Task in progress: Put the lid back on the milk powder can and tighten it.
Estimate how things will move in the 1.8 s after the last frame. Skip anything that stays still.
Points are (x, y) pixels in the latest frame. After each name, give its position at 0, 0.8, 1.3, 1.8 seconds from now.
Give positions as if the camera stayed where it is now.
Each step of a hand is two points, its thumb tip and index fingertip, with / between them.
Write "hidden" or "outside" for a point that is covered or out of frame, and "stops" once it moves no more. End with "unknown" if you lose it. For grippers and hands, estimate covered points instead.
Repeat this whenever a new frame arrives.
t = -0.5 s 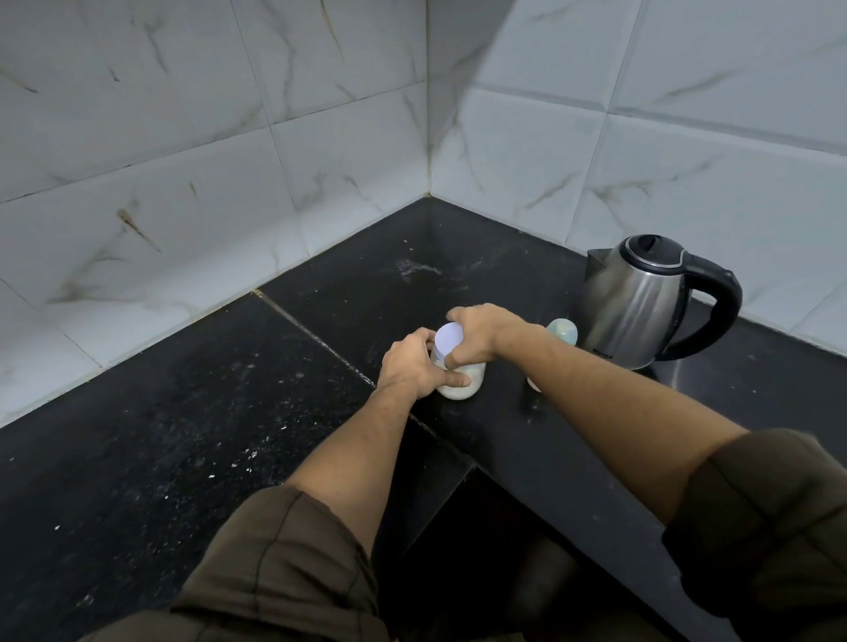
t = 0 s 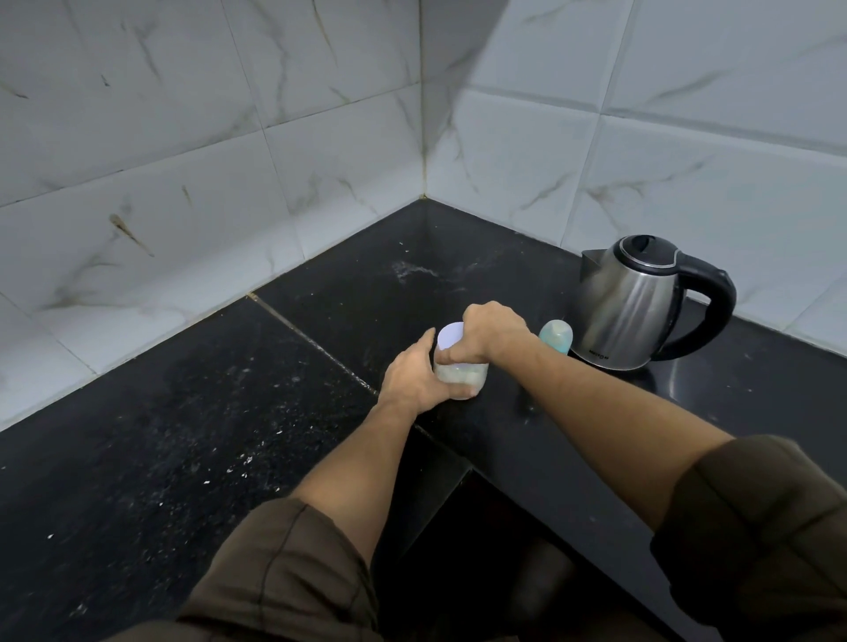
clear milk powder jar with lavender lid: (461, 365) (504, 309) (520, 309) (514, 308)
left hand: (473, 391)/(440, 343) (488, 341)/(452, 288) (484, 320)/(463, 279) (486, 317)/(470, 280)
right hand: (444, 357)/(473, 343) (490, 299)/(518, 284) (508, 292)/(529, 284) (500, 299)/(530, 275)

